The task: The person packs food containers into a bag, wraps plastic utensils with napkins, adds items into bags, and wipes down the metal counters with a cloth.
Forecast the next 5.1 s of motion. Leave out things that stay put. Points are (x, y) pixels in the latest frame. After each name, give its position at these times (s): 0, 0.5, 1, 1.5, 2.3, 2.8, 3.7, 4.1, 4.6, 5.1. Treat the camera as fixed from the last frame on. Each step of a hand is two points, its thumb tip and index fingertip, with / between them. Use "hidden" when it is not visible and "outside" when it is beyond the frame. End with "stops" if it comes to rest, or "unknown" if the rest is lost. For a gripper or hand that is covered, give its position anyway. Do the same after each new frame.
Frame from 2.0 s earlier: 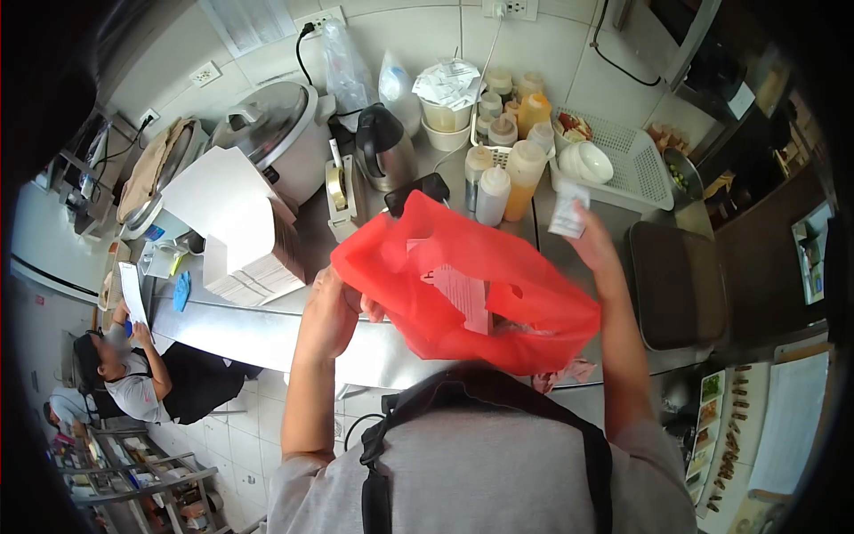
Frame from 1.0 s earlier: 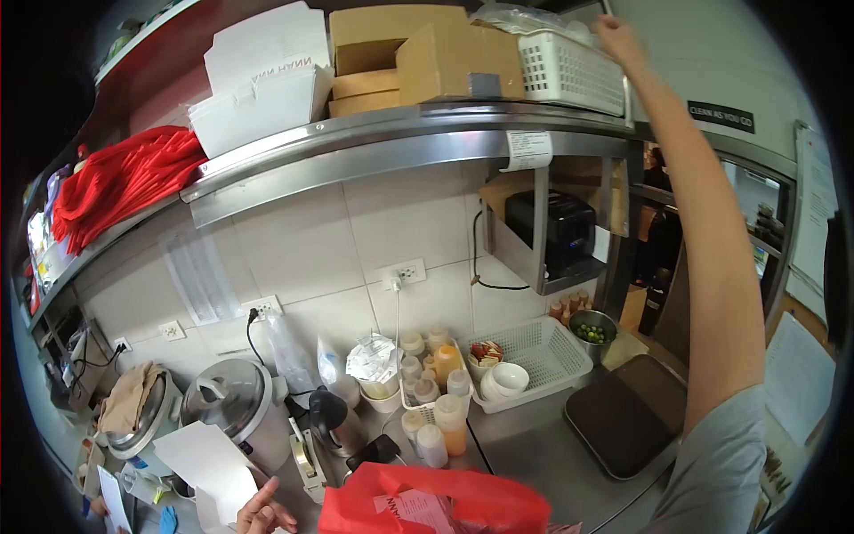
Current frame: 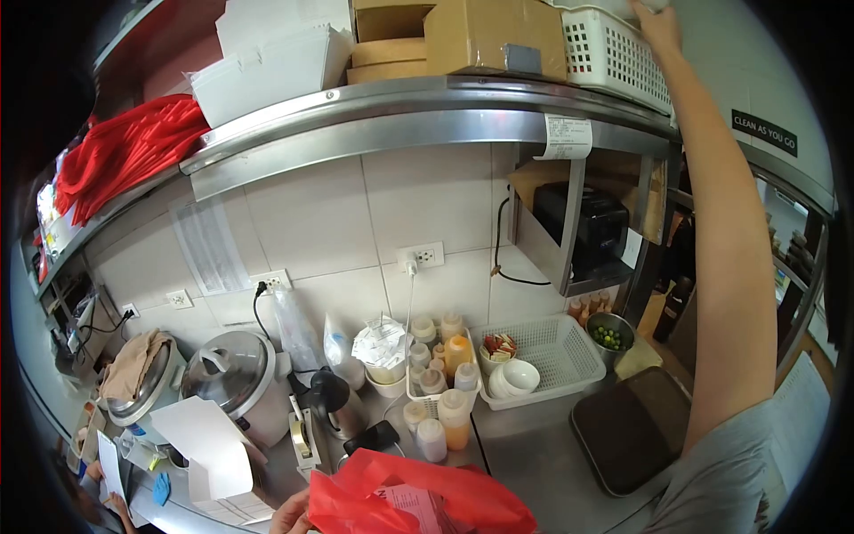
clear plastic bag of disposable cutlery: (607, 7) (746, 166) outside outside outside outside outside outside outside (299, 532)
left hand: (314, 515)/(316, 495) outside/(312, 529) outside outside (250, 525)/(248, 514) (188, 501)/(200, 494) outside/(304, 530) outside/(261, 530) outside outside
right hand: outside (768, 158)/(758, 131) outside outside (281, 518)/(274, 508) (292, 517)/(295, 515) outside/(310, 533) outside/(299, 524) (335, 526)/(332, 526) outside/(307, 521)

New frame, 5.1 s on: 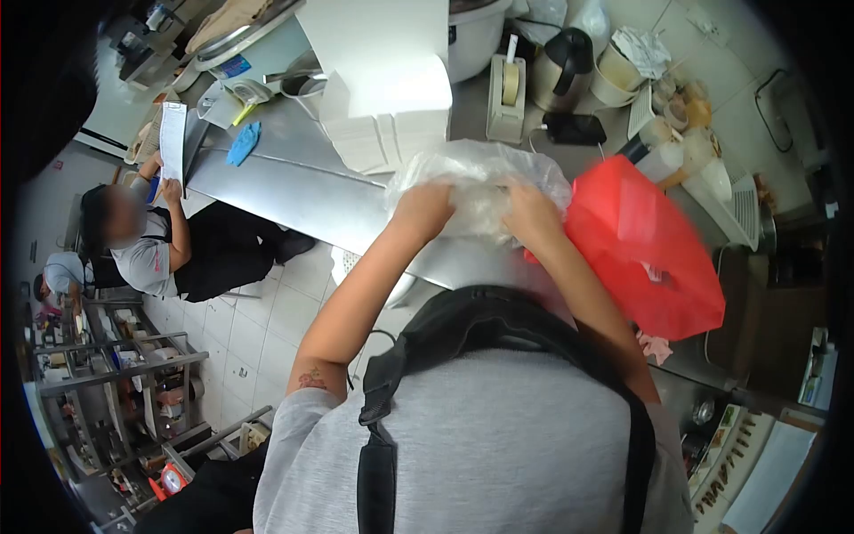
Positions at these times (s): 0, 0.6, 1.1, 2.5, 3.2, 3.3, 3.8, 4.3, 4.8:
clear plastic bag of disposable cutlery: (478, 194) (482, 195) (459, 205) (449, 210) (458, 209) stops
bunch of cream plastic spoons and forks: hidden hidden hidden (480, 169) (477, 191) (481, 193) (484, 182) (474, 183) (477, 177)
left hand: (457, 207)/(450, 198) (464, 192)/(453, 175) (410, 204)/(419, 199) (464, 157)/(466, 165) (457, 221)/(453, 201) (459, 224)/(457, 201) (465, 208)/(458, 196) (470, 206)/(461, 203) (449, 192)/(448, 186)
right hand: (505, 211)/(499, 180) (516, 216)/(505, 175) (461, 217)/(461, 196) (494, 172)/(477, 182) (480, 213)/(491, 193) (488, 211)/(502, 196) (491, 196)/(494, 179) (487, 207)/(483, 187) (481, 197)/(484, 197)

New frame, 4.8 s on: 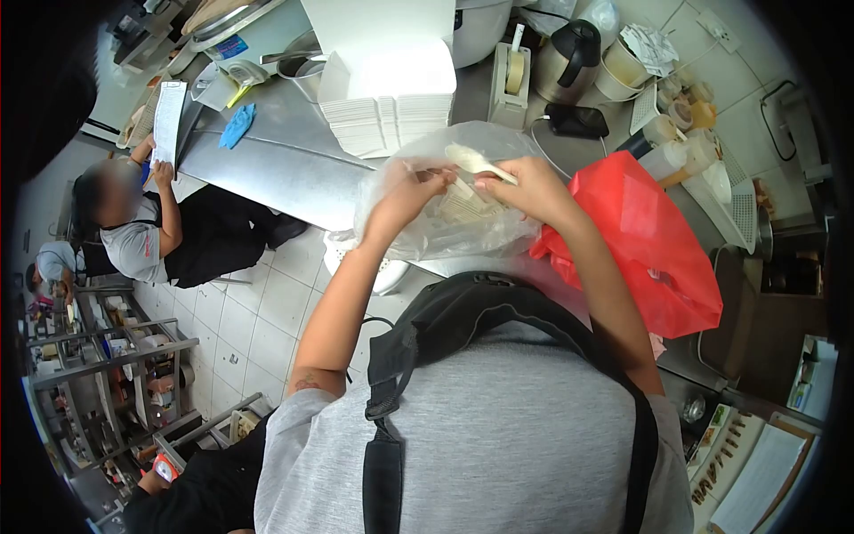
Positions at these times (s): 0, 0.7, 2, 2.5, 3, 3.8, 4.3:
clear plastic bag of disposable cutlery: (460, 194) (447, 184) (468, 185) (475, 203) (484, 188) (474, 204) (477, 198)
bunch of cream plastic spoons and forks: (480, 164) (469, 189) (510, 181) (518, 195) (547, 147) (513, 181) (571, 179)
left hand: (450, 179)/(449, 173) (463, 260)/(461, 248) (480, 194)/(502, 171) (495, 216)/(505, 203) (510, 191)/(516, 189) (477, 189)/(480, 189) (471, 176)/(465, 168)
right hand: (484, 185)/(487, 185) (471, 190)/(459, 209) (519, 213)/(523, 203) (525, 225)/(532, 194) (530, 170)/(539, 164) (513, 213)/(522, 203) (589, 204)/(604, 198)

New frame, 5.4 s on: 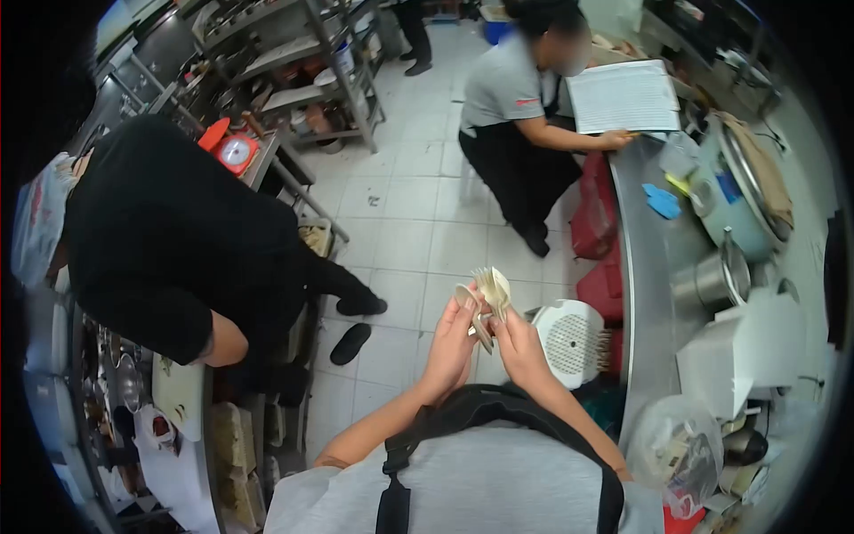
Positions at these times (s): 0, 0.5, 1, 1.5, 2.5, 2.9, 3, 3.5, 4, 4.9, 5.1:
bunch of cream plastic spoons and forks: (486, 302) (403, 154) (383, 85) (394, 31) outside outside outside outside outside outside outside
left hand: (475, 313)/(482, 301) (397, 147)/(390, 144) (374, 86)/(381, 86) (390, 29)/(395, 30) outside outside outside outside outside outside outside
right hand: (503, 322)/(498, 313) (408, 155)/(403, 167) (384, 76)/(384, 87) (394, 28)/(390, 33) outside outside outside outside outside outside outside

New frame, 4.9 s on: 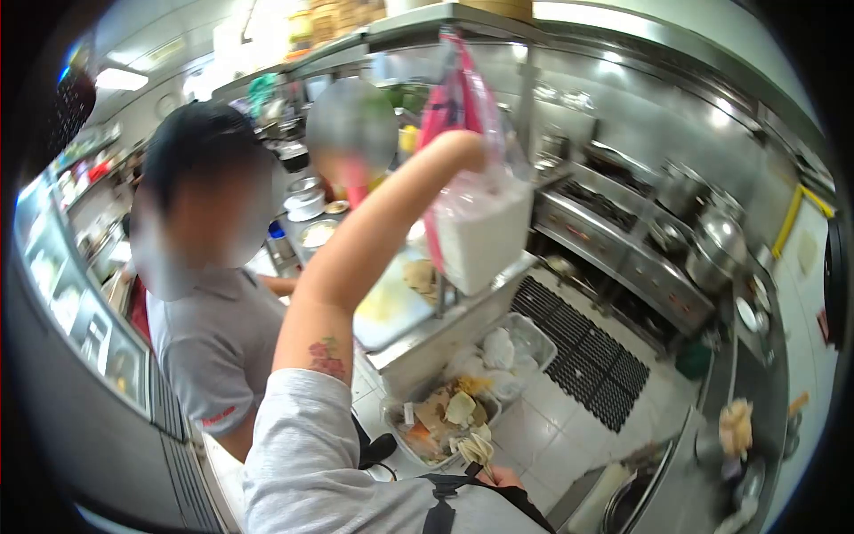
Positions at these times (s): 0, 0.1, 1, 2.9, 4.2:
bunch of cream plastic spoons and forks: (476, 451) (467, 436) (497, 384) (351, 509) (148, 442)
white paper napkin: hidden hidden (459, 123) outside (148, 452)
left hand: (490, 145)/(489, 141) (493, 146)/(491, 142) (451, 95)/(457, 110) outside/(333, 515) (140, 458)/(144, 451)
right hand: (474, 468)/(475, 474) (468, 453)/(471, 459) (509, 401)/(502, 409) outside (156, 452)/(160, 452)

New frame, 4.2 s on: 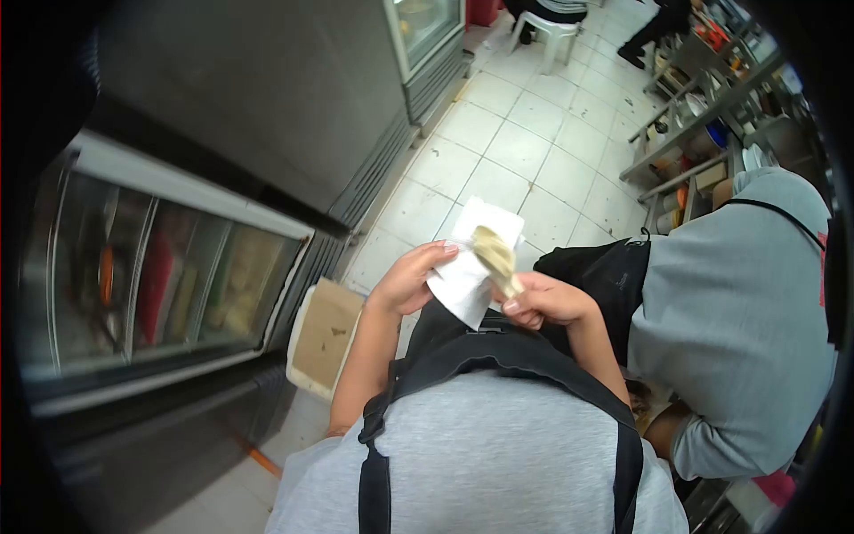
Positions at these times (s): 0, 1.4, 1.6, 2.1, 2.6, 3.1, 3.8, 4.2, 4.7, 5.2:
bunch of cream plastic spoons and forks: (498, 260) (564, 4) outside outside outside outside outside outside outside outside
white paper napkin: (472, 260) outside outside outside outside outside outside outside outside outside
left hand: (435, 242)/(444, 221) outside outside outside outside outside outside outside outside outside
right hand: (505, 305)/(508, 303) (571, 1)/(562, 5) outside outside outside outside outside outside outside outside

